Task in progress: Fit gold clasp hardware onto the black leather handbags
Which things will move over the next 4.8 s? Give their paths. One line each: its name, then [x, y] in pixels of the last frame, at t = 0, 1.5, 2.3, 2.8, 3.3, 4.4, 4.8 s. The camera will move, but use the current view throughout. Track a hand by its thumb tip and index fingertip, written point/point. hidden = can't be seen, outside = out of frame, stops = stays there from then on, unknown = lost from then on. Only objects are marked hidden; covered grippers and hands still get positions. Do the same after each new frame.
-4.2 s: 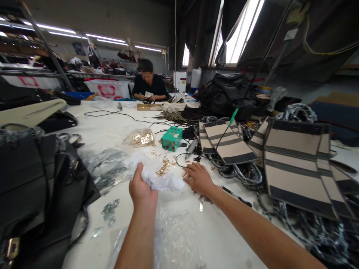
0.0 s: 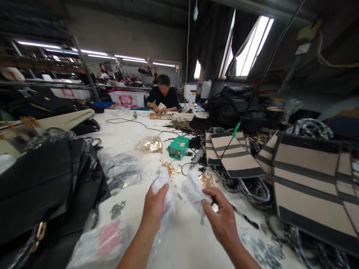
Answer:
crumpled wad of white tissue wrapping: [163, 191] [169, 194] [172, 194] [167, 202] [171, 200] [168, 200] [172, 200]
white tissue wrapping sheet: [195, 192] hidden hidden [202, 178] [194, 177] [184, 189] [186, 188]
left hand: [172, 185]/[167, 180] [177, 187]/[171, 183] [179, 188]/[172, 180] [169, 187]/[167, 187] [168, 186]/[169, 185] [167, 185]/[166, 185] [173, 187]/[172, 184]
right hand: [209, 204]/[206, 196] [182, 187]/[181, 194] [185, 184]/[182, 183] [209, 169]/[207, 169] [199, 169]/[196, 162] [185, 184]/[186, 180] [192, 182]/[188, 180]

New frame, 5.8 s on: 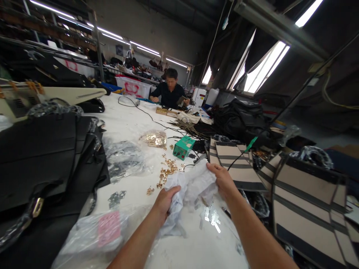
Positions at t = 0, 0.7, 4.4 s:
crumpled wad of white tissue wrapping: [175, 202] [175, 200] [164, 191]
white tissue wrapping sheet: [201, 182] [210, 171] [209, 148]
left hand: [181, 187]/[180, 186] [181, 187]/[181, 187] [164, 180]/[163, 178]
right hand: [207, 165]/[207, 172] [217, 155]/[217, 160] [224, 155]/[221, 149]

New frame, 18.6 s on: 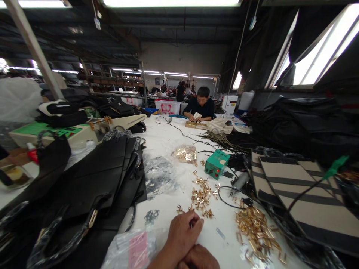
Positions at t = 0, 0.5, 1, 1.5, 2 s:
clear plastic bag with pink label: [134, 250] [134, 250] [134, 250] [134, 250] [142, 251]
left hand: [199, 221]/[199, 228] [200, 221]/[199, 228] [200, 219]/[198, 226] outside outside/[140, 241]

